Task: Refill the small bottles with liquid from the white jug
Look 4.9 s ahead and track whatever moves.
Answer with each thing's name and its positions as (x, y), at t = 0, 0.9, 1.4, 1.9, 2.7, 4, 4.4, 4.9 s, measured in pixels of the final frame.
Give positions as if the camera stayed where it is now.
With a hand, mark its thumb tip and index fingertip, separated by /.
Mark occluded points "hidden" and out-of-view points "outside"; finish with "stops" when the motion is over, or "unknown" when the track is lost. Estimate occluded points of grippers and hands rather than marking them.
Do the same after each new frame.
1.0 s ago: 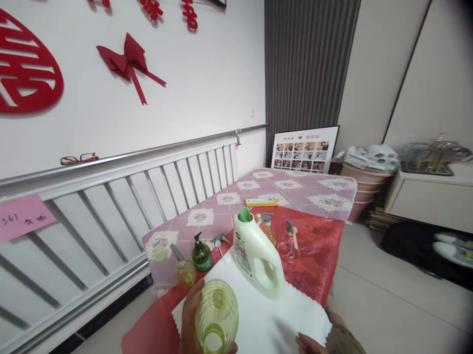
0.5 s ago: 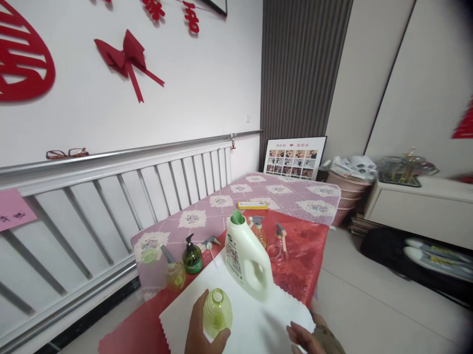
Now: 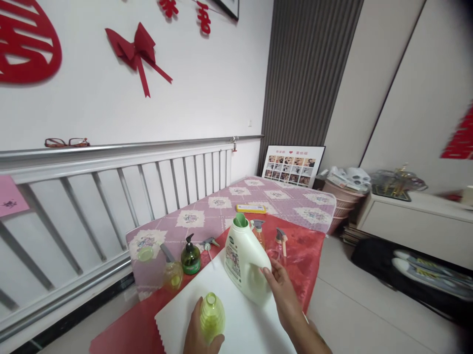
white jug with green spout: (256, 268) (276, 292) (274, 298) (272, 304) (274, 300) stops

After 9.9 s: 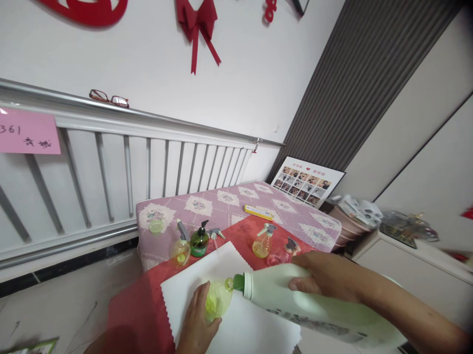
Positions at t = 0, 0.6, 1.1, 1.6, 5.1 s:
white jug with green spout: (310, 305) (310, 305) (310, 304) (309, 303) (250, 250)
grey trigger spray head: (215, 233) (215, 233) (215, 233) (215, 233) (257, 229)
right hand: (294, 283)/(297, 281) (292, 280)/(296, 280) (292, 280)/(296, 279) (291, 279)/(295, 279) (248, 237)/(247, 231)

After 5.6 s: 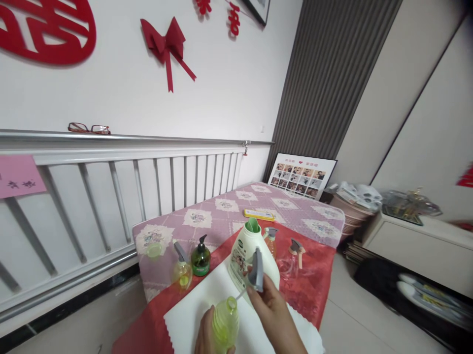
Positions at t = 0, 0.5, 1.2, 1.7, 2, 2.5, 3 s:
yellow-green ribbed spray bottle: (225, 323) (225, 326) (224, 332) stops
grey trigger spray head: (256, 272) (236, 292) (233, 301) stops
left hand: (222, 345)/(209, 308) (224, 349)/(212, 308) (225, 346)/(211, 309) (227, 341)/(210, 308) (222, 335)/(210, 308) (223, 331)/(212, 309) (217, 328)/(212, 310)
right hand: (246, 283)/(244, 271) (232, 308)/(226, 293) (224, 317)/(226, 306) (224, 311)/(223, 298) (219, 309)/(227, 304) (225, 312)/(228, 304) (224, 312)/(227, 305)

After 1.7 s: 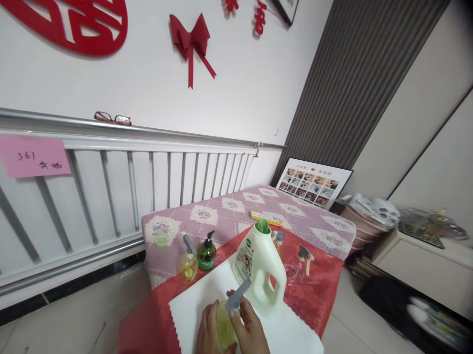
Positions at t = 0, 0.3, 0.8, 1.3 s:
left hand: (228, 336)/(214, 302) (223, 330)/(214, 303) (225, 325)/(215, 303) (219, 322)/(215, 304)

